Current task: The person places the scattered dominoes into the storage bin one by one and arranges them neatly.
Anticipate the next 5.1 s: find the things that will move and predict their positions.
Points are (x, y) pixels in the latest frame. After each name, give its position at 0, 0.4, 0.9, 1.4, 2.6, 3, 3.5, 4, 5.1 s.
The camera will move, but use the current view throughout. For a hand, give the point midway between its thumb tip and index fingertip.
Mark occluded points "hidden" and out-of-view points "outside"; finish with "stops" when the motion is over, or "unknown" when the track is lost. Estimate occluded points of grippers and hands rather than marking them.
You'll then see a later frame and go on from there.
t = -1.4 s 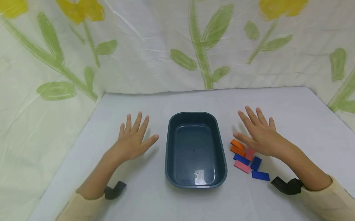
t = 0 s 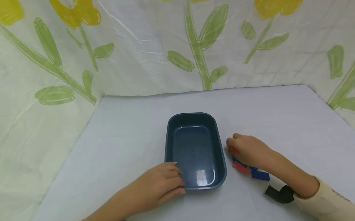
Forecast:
orange domino: (234, 150) (229, 150) (229, 142) (211, 132) (186, 139) (181, 139) stops
right hand: (227, 152) (222, 153) (224, 146) (206, 136) (182, 142) (179, 143) (176, 143) (176, 143) (217, 137)

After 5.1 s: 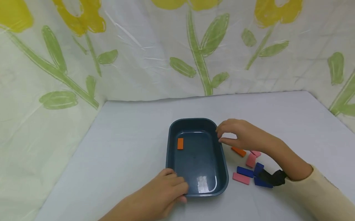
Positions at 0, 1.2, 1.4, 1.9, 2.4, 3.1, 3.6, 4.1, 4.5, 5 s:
orange domino: (239, 151) (235, 150) (236, 148) (232, 138) (216, 134) (199, 144) (195, 145) (186, 143) stops
right hand: (218, 142) (231, 155) (232, 154) (228, 144) (212, 140) (197, 147) (188, 145) (181, 145) (188, 140) (237, 168)

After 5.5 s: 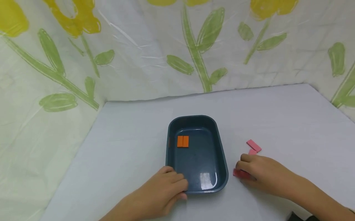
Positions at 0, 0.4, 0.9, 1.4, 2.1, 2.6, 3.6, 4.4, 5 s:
pink domino: (241, 174) (239, 177) (236, 185) (239, 169) (226, 147) (211, 143) (195, 144) (188, 141) (188, 141)
right hand: (237, 177) (234, 181) (233, 188) (237, 173) (223, 151) (209, 147) (191, 146) (181, 142) (190, 138)

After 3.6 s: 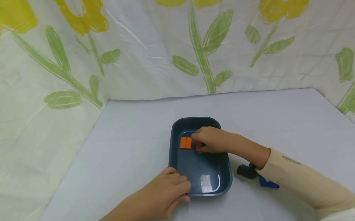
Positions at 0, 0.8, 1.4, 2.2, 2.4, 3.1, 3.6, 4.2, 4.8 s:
pink domino: (199, 146) (192, 143) stops
pink domino: (256, 160) (256, 160) (256, 160) (256, 160) (255, 160) (255, 160) (251, 153) (238, 139) (218, 137)
right hand: (195, 148) (185, 143) (193, 140) (245, 158) (249, 162) (248, 165) (245, 157) (232, 142) (212, 141)

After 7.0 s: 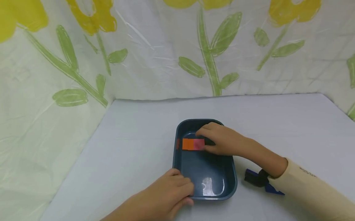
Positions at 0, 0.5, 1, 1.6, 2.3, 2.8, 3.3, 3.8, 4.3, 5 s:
pink domino: (266, 157) (266, 157) (264, 154) (261, 155) (255, 147) (235, 139) (219, 141) (212, 145) (208, 145) (209, 144)
right hand: (198, 143) (240, 146) (259, 158) (256, 159) (252, 152) (233, 145) (216, 145) (207, 146) (202, 145) (213, 136)

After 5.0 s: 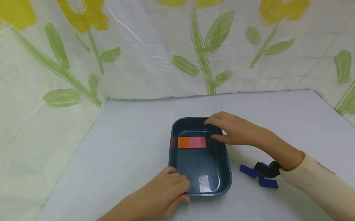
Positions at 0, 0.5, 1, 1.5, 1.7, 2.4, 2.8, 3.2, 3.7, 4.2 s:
blue domino: (248, 171) (248, 171) (248, 171) (247, 170) (247, 170) (239, 168) (234, 170) stops
blue domino: (262, 171) (262, 171) (261, 171) (256, 168) (257, 168) (249, 167) (242, 165) (242, 165) (238, 166) (238, 166)
blue domino: (268, 183) (268, 183) hidden hidden hidden (261, 172) (253, 161) (250, 159) (246, 161) (251, 159)
right hand: (207, 133) (251, 163) (253, 175) (246, 173) (247, 174) (254, 173) (249, 163) (243, 162) (240, 166) (245, 163)

